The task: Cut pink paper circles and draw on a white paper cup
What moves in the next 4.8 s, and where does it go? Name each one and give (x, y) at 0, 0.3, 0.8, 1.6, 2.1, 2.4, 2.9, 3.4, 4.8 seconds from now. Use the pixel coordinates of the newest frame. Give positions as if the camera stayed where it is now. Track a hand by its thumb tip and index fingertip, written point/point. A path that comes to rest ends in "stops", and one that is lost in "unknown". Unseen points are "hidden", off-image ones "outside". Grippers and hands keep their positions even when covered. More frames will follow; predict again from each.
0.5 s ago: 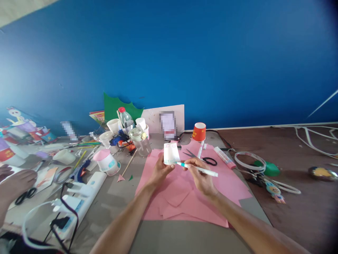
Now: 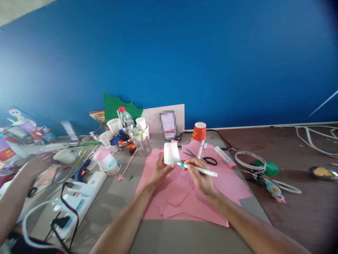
white marker with teal band: (198, 169) (198, 169) (197, 169) (196, 170) (198, 169) (197, 169) (201, 166) (201, 163) (198, 167)
right hand: (188, 164)/(185, 167) (189, 163)/(186, 166) (188, 164)/(185, 167) (187, 165)/(184, 167) (188, 163)/(185, 167) (188, 164)/(185, 166) (191, 160)/(188, 162) (195, 155)/(189, 152) (192, 161)/(183, 158)

